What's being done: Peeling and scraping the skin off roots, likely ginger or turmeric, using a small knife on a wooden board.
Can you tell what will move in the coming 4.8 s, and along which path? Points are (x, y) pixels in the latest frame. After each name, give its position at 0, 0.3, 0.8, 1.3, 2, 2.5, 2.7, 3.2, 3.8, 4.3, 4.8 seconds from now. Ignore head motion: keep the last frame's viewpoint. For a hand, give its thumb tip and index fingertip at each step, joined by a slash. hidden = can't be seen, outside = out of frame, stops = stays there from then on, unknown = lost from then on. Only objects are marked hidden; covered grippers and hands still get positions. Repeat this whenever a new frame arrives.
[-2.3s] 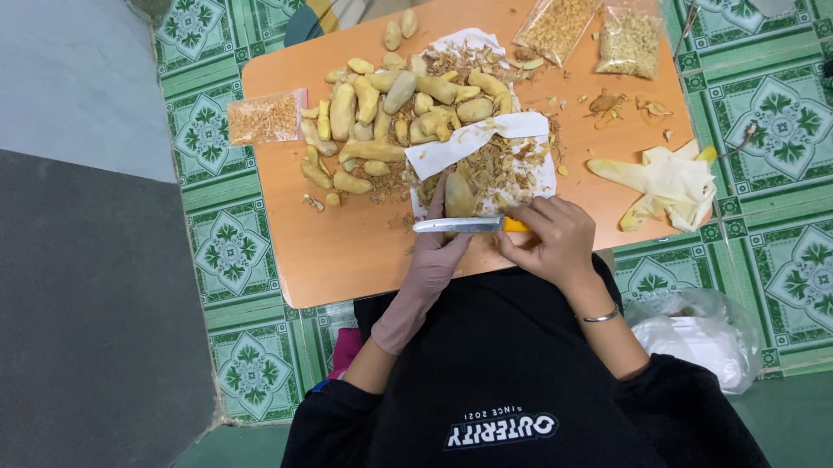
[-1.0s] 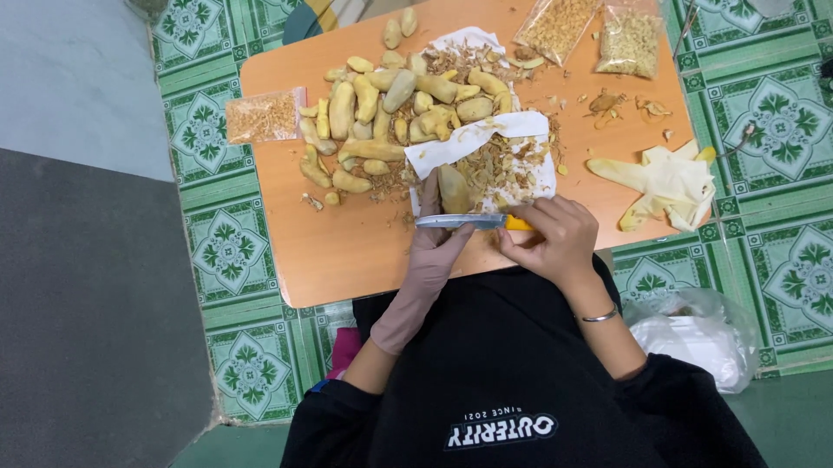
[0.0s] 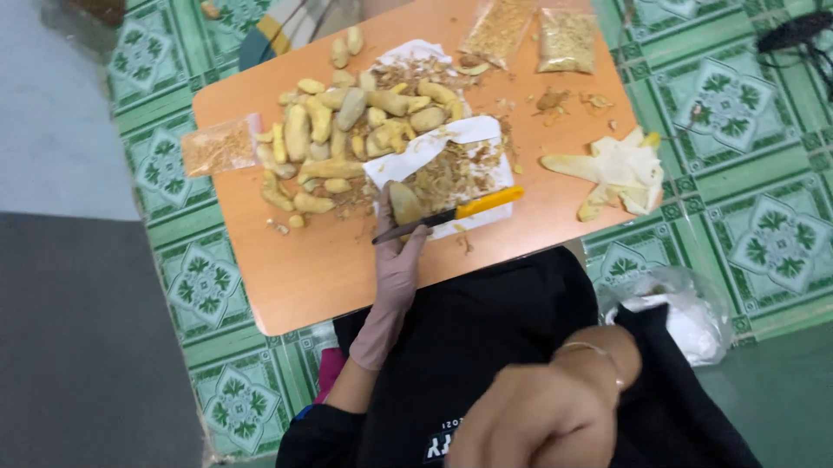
small knife with yellow handle: (449, 214) (451, 214) (452, 218) (453, 216) (454, 216) (452, 219) (447, 218) (470, 203) (461, 217) (460, 222) (462, 226)
left hand: (422, 227)/(385, 186) (423, 227)/(387, 184) (424, 230)/(388, 185) (426, 229)/(394, 184) (428, 230)/(396, 183) (429, 230)/(400, 187) (426, 233)/(397, 191) (440, 242)/(384, 184) (428, 231)/(386, 183) (435, 237)/(391, 187) (436, 239)/(389, 183)
right hand: (489, 369)/(489, 405) (458, 416)/(460, 449) (458, 447)/outside (434, 460)/outside outside (472, 216)/(465, 202) (482, 217)/(474, 197) (483, 215)/(495, 192) (473, 223)/(489, 202) (472, 224)/(487, 206) (472, 229)/(485, 211)

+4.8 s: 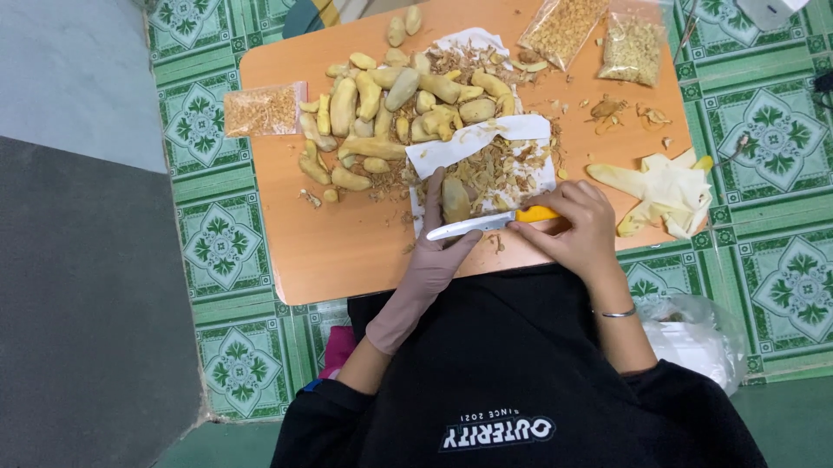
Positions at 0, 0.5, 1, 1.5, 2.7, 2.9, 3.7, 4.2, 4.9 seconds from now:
partly peeled ginger root: (456, 204) (453, 203) (453, 206) (453, 207) (454, 220) (455, 224) (455, 224) (453, 221) (454, 227)
left hand: (476, 229)/(435, 167) (482, 227)/(433, 165) (483, 227)/(441, 169) (485, 224)/(443, 174) (485, 236)/(449, 187) (486, 238)/(450, 190) (489, 238)/(449, 193) (489, 234)/(446, 187) (487, 240)/(450, 200)

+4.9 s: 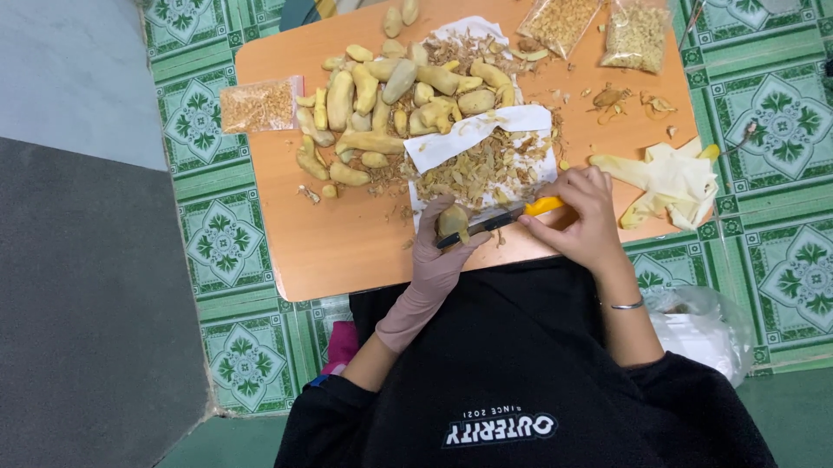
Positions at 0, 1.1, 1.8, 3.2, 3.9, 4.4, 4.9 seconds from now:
small knife with yellow handle: (506, 217) (512, 206) (508, 207) (547, 143) (531, 153) stops
partly peeled ginger root: (453, 225) (449, 224) (452, 217) (449, 207) stops
left hand: (486, 237)/(449, 198) (483, 233)/(441, 191) (477, 222)/(451, 182) (468, 218)/(434, 166) stops
right hand: (519, 218)/(538, 201) (523, 209)/(542, 199) (522, 211)/(544, 203) (573, 169)/(567, 169) (546, 180)/(556, 171) (547, 182)/(555, 173) (543, 181)/(552, 167)

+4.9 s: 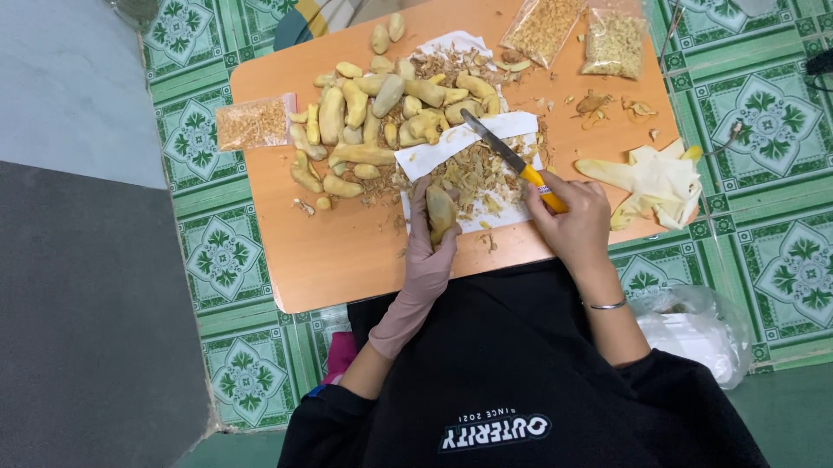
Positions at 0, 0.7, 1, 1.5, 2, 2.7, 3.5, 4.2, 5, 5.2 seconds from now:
small knife with yellow handle: (517, 162) (616, 150) (550, 150) (533, 181) (508, 223) stops
left hand: (459, 226)/(426, 177) (447, 230)/(417, 173) (446, 235)/(415, 174) (468, 228)/(412, 173) (467, 230)/(414, 176) (478, 237)/(426, 178) (474, 232)/(428, 177) stops
right hand: (531, 187)/(539, 173) (603, 189)/(603, 167) (569, 183)/(570, 162) (545, 205)/(547, 186) (528, 203)/(547, 220) (529, 198)/(549, 224) (532, 196)/(551, 225) stops

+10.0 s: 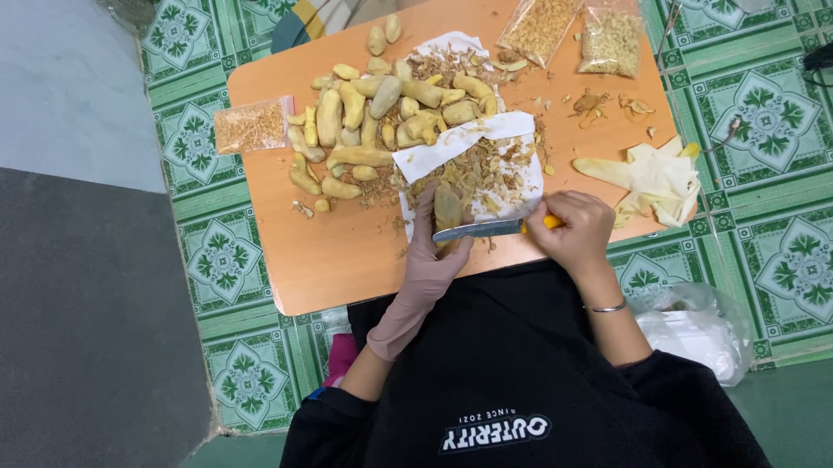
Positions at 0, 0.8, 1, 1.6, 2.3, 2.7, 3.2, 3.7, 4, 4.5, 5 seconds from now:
small knife with yellow handle: (508, 227) (508, 222) (508, 224) (507, 219) (510, 220) (511, 223) (509, 218) (509, 222) (510, 217) (508, 222) (520, 198)
left hand: (471, 239)/(435, 184) (461, 231)/(419, 180) (470, 231)/(426, 176) (467, 219)/(424, 173) (469, 227)/(430, 179) (477, 232)/(435, 180) (473, 223)/(433, 182) (474, 231)/(431, 179) (470, 224)/(435, 184) (471, 226)/(436, 178) (467, 232)/(438, 180)
right hand: (539, 202)/(549, 226) (542, 203)/(554, 231) (541, 203)/(556, 231) (543, 200)/(549, 225) (544, 201)/(547, 220) (544, 202)/(551, 228) (545, 200)/(550, 223) (543, 202)/(553, 228) (546, 199)/(553, 226) (539, 197)/(550, 225) (553, 182)/(555, 216)

